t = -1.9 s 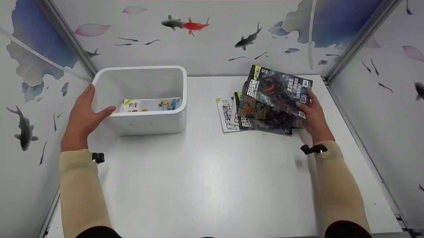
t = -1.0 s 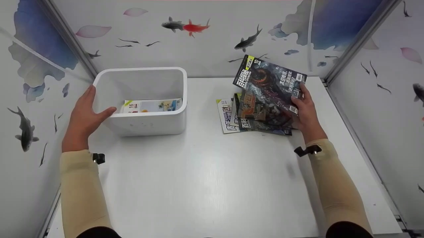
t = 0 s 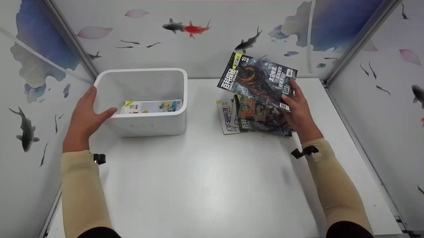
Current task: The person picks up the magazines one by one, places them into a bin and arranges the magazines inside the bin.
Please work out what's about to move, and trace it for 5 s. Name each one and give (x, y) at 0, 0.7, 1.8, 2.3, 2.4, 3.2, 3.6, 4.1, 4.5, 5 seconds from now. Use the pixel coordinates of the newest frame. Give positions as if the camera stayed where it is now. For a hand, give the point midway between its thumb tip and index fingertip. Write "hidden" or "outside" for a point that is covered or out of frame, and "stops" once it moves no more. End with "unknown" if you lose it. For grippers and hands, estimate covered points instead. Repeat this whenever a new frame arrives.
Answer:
dark blue magazine with orange ring cover: (257, 80) (246, 79) (246, 80) (234, 79) (234, 78) (218, 77) (211, 77) (202, 76) (197, 74) (190, 72)
right hand: (289, 88) (279, 86) (279, 87) (269, 84) (268, 84) (253, 83) (246, 82) (237, 79) (230, 76) (222, 73)

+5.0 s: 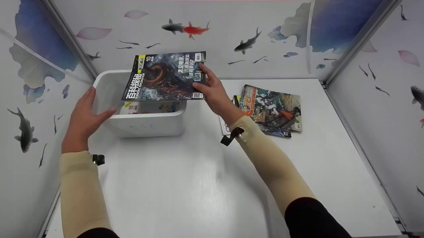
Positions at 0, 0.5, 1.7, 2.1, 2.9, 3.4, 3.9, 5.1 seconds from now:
dark blue magazine with orange ring cover: (166, 77) (158, 78) (145, 81) (141, 82) (138, 83) (138, 86) (140, 89) (142, 97)
right hand: (200, 75) (191, 75) (175, 77) (171, 77) (169, 77) (169, 80) (167, 82) (164, 80)

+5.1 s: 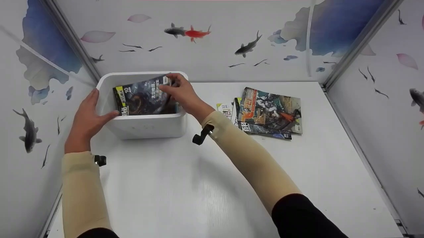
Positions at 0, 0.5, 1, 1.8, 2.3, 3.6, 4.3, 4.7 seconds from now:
dark blue magazine with orange ring cover: (144, 99) (153, 105) stops
right hand: (166, 82) (171, 84) (195, 96) (254, 110) (287, 116) (301, 114) stops

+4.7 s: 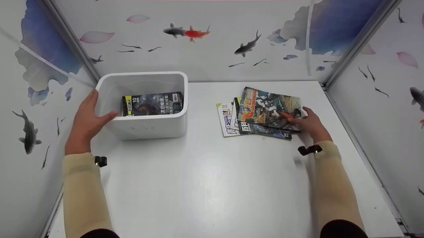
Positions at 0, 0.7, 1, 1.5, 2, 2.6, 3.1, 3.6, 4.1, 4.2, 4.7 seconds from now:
orange and teal illustrated magazine: (270, 109) (270, 111) (270, 111) (275, 111) (276, 109) (274, 107) (271, 104) (266, 100) (262, 97) (261, 96) (256, 92)
right hand: (298, 114) (299, 115) (298, 116) (302, 116) (303, 114) (301, 113) (300, 111) (297, 107) (294, 103) (293, 102) (289, 98)

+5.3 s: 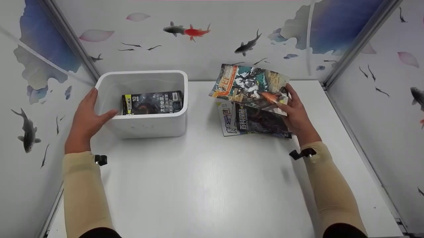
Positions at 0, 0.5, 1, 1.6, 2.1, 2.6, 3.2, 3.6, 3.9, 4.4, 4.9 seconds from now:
orange and teal illustrated magazine: (250, 87) (246, 84) (239, 82) (233, 79) (222, 79) stops
right hand: (284, 95) (280, 91) (276, 89) (269, 85) (260, 83) stops

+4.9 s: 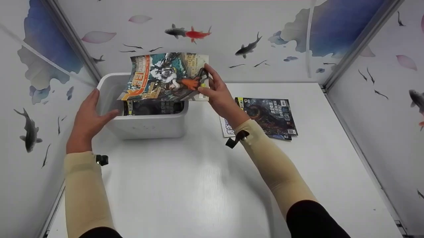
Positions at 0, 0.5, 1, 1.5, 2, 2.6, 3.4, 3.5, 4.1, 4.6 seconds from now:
orange and teal illustrated magazine: (166, 77) (159, 77) (153, 78) (149, 80) (145, 83) (143, 84) (145, 89) (146, 91) (153, 103) (153, 107)
right hand: (205, 78) (198, 77) (191, 77) (185, 77) (178, 79) (175, 79) (170, 82) (169, 83) (168, 85) (178, 88)

